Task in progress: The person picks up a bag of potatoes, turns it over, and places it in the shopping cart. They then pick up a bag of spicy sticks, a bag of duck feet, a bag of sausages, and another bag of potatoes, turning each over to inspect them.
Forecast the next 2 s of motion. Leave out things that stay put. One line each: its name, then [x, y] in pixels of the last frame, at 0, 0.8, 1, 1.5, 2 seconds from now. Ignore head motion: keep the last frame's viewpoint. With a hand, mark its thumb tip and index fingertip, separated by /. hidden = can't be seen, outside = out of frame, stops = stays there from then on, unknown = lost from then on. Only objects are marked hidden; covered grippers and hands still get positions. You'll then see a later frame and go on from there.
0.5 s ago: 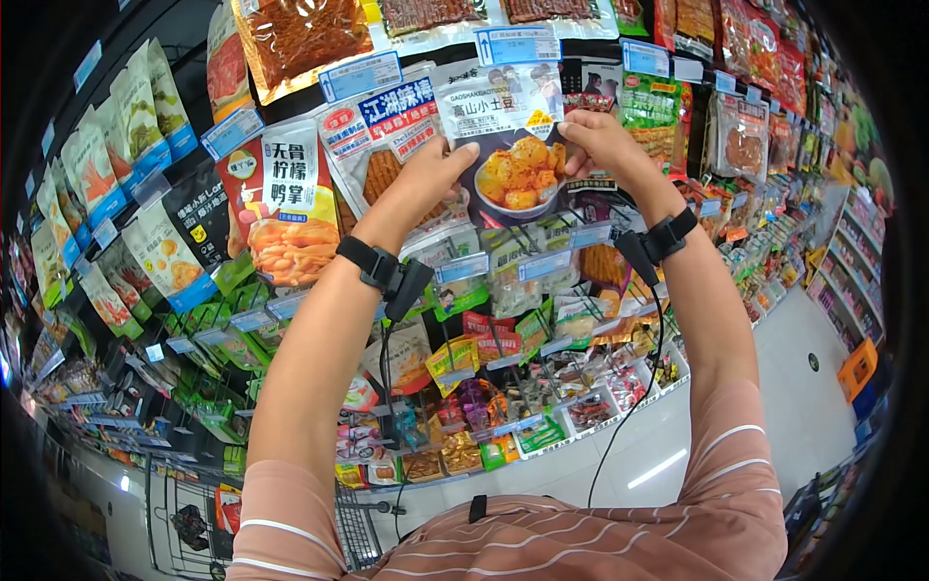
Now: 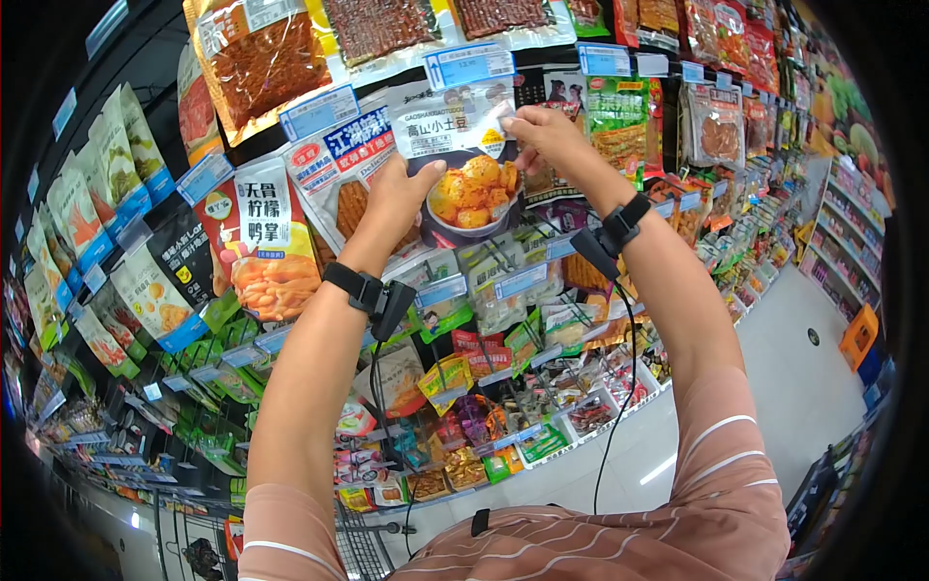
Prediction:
left hand: [441, 165]/[431, 162] [436, 171]/[419, 163] [414, 203]/[394, 183] [438, 416]/[441, 411] [384, 528]/[378, 522]
right hand: [503, 119]/[504, 133] [517, 137]/[517, 142] [552, 161]/[546, 164] [608, 310]/[597, 318] [569, 443]/[563, 449]

